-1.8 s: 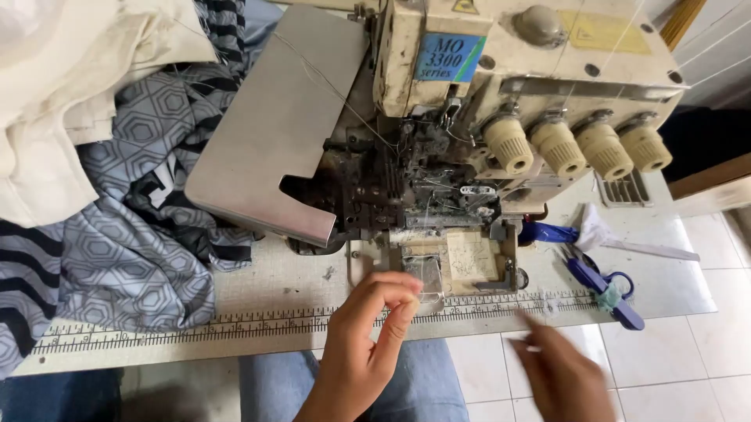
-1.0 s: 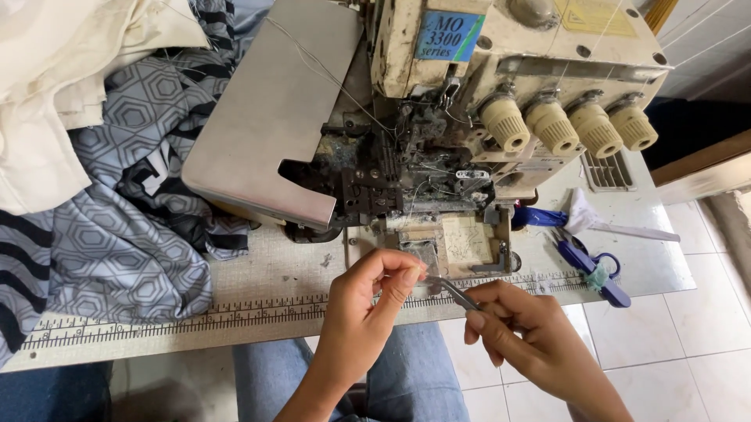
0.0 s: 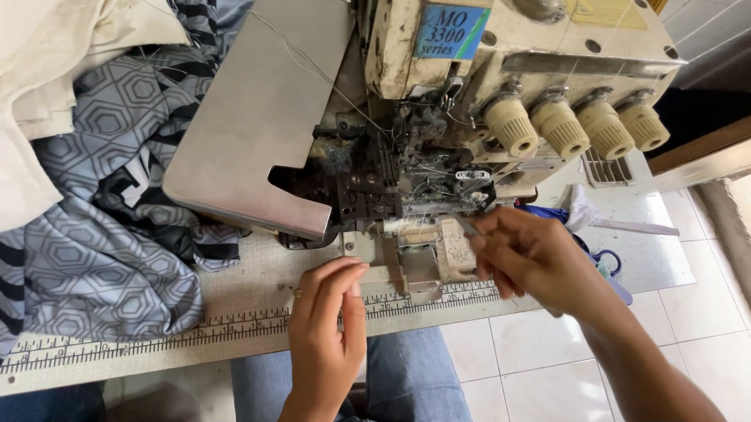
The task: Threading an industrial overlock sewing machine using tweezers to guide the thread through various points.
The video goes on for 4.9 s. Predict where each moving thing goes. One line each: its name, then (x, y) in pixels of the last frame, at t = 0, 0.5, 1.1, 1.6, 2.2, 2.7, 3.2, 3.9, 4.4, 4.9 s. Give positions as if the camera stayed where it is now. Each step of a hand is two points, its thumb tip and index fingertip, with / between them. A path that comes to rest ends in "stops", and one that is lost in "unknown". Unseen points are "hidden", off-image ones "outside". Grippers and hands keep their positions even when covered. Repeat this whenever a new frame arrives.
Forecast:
curved metal tweezers: (479, 239) (465, 226) (476, 235) (459, 212) stops
white sewing thread: (432, 223) (420, 213) (429, 218) (426, 192) stops
right hand: (481, 244)/(475, 254) (464, 234)/(470, 250) (484, 256)/(475, 245) (460, 221)/(457, 223) (454, 223)/(452, 218) (456, 222)/(454, 220) (456, 222)/(454, 222) (457, 225)/(457, 224) stops

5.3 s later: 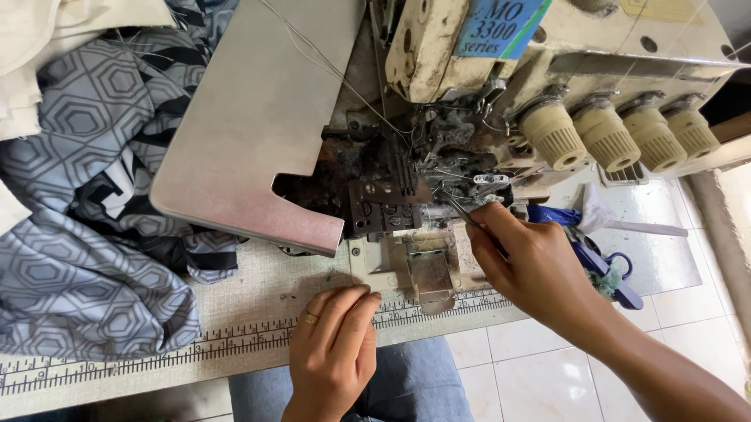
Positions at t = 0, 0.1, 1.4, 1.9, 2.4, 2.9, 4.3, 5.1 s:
curved metal tweezers: (469, 219) (472, 218) (467, 220) (470, 220) (475, 228) (472, 221) (468, 229) (481, 372)
white sewing thread: (440, 190) (440, 190) (439, 192) (440, 192) (439, 194) (438, 192) (437, 200) (429, 266)
left hand: (368, 306)/(377, 295) (368, 306)/(377, 295) (366, 305)/(376, 297) (368, 304)/(376, 297) (366, 303)/(376, 295) (364, 312)/(376, 300) (362, 308)/(372, 301) (411, 333)/(416, 302)
right hand: (475, 234)/(474, 232) (477, 235)/(474, 230) (472, 235)/(473, 235) (476, 238)/(475, 236) (482, 245)/(482, 243) (474, 233)/(475, 236) (475, 242)/(472, 238) (480, 386)/(473, 376)

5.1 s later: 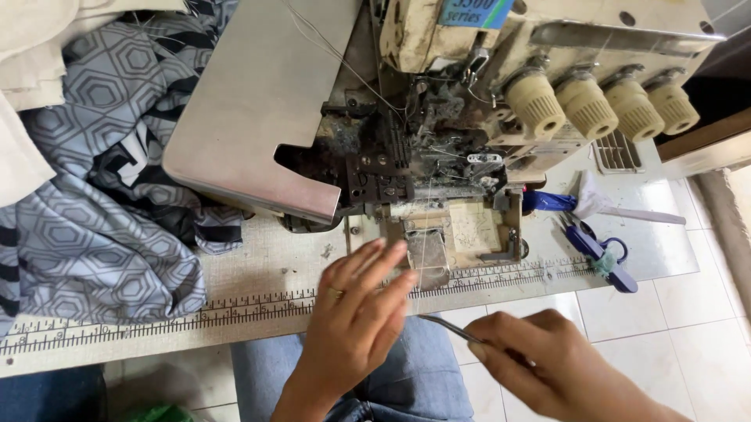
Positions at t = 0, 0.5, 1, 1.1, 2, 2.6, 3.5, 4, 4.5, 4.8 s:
curved metal tweezers: (472, 339) (504, 324) (518, 317) (520, 322) (495, 331) (471, 248) (467, 238) (467, 231) (473, 229) (474, 230)
white sewing thread: (424, 240) (416, 239) (438, 269) (436, 261) (434, 248) (423, 238) stops
left hand: (406, 302)/(410, 271) (410, 288)/(424, 290) (433, 327)/(452, 340) (443, 293)/(471, 299) (444, 279)/(473, 272) (324, 297)/(338, 279) stops
right hand: (470, 352)/(464, 343) (505, 341)/(498, 330) (517, 336)/(513, 308) (519, 340)/(511, 314) (493, 345)/(492, 328) (459, 236)/(463, 250) (452, 227)/(456, 238) (450, 225)/(454, 236) (461, 225)/(460, 234) (464, 224)/(463, 233)

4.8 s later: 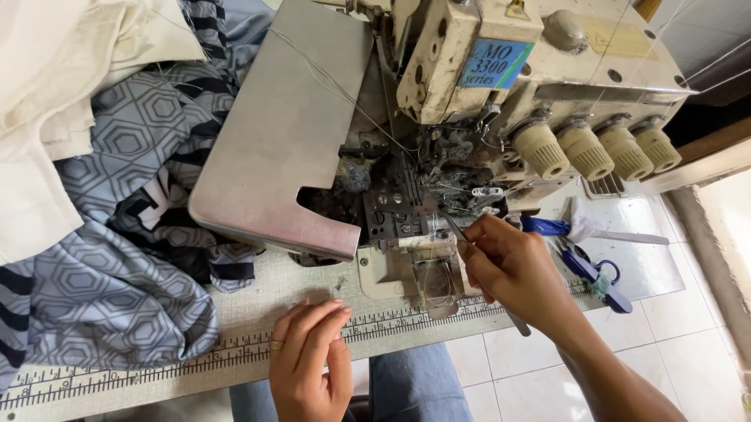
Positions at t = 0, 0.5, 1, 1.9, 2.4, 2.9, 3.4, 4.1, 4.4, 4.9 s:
curved metal tweezers: (474, 254) (472, 255) (471, 255) (471, 255) (471, 253) (473, 271) (459, 240) stops
right hand: (464, 249)/(463, 257) (461, 252)/(459, 258) (461, 252)/(462, 258) (463, 252)/(462, 258) (460, 249)/(461, 255) (470, 285)/(468, 285) (460, 249)/(458, 245) (459, 252)/(456, 250) stops

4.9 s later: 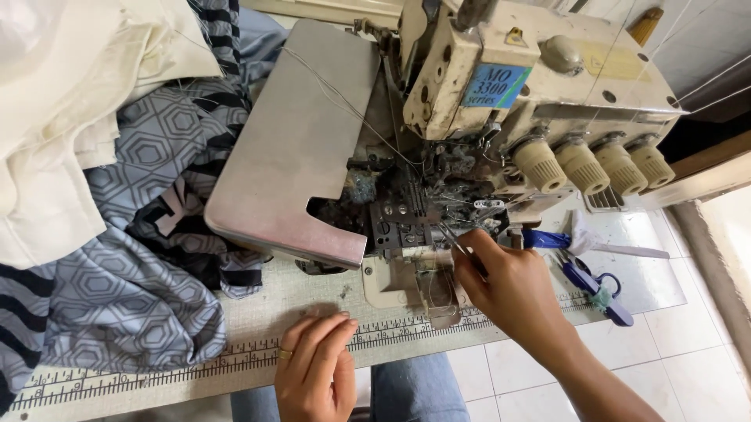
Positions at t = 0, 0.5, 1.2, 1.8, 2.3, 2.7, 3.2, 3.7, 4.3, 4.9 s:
curved metal tweezers: (461, 249) (461, 250) (499, 265) (577, 328) (584, 345) (600, 357) (462, 408) (488, 395) (510, 348) (529, 410)
white sewing thread: (431, 270) (431, 271) (439, 276) (451, 288) (481, 289) (510, 289) (448, 329) (450, 309) (461, 308) (479, 353)
left hand: (333, 337)/(355, 322) (336, 337)/(354, 322) (337, 335)/(356, 323) (381, 338)/(394, 320) (499, 273)/(508, 276) (561, 358)/(555, 369) outside outside/(380, 389) outside/(401, 418) outside
right hand: (460, 259)/(462, 252) (462, 258)/(461, 257) (497, 283)/(502, 277) (565, 344)/(568, 327) (582, 359)/(577, 347) (603, 368)/(573, 351) (449, 417)/(417, 391) (469, 375)/(463, 390) (496, 364)/(513, 351) (518, 420)/(511, 393)

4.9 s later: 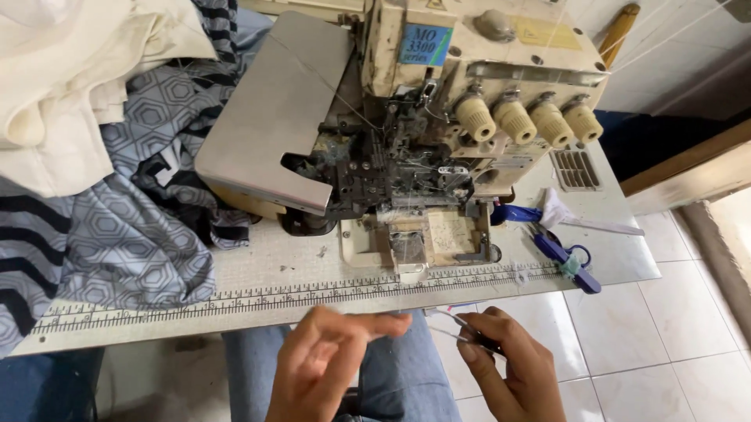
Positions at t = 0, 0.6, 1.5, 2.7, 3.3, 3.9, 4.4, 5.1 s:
curved metal tweezers: (474, 336) (420, 358) (413, 362) (519, 280) (437, 219) (435, 216) stops
white sewing thread: (408, 258) (395, 288) (389, 284) (411, 219) (409, 227) stops
left hand: (359, 341)/(383, 341) (359, 321)/(367, 330) (356, 310)/(371, 329) (280, 284)/(294, 295) (283, 269)/(299, 259) stops
right hand: (463, 344)/(460, 323) (409, 367)/(417, 350) (402, 367)/(411, 353) (510, 265)/(515, 271) (429, 219)/(428, 227) (424, 214)/(428, 221) (428, 220)/(431, 223) (425, 215)/(430, 216)

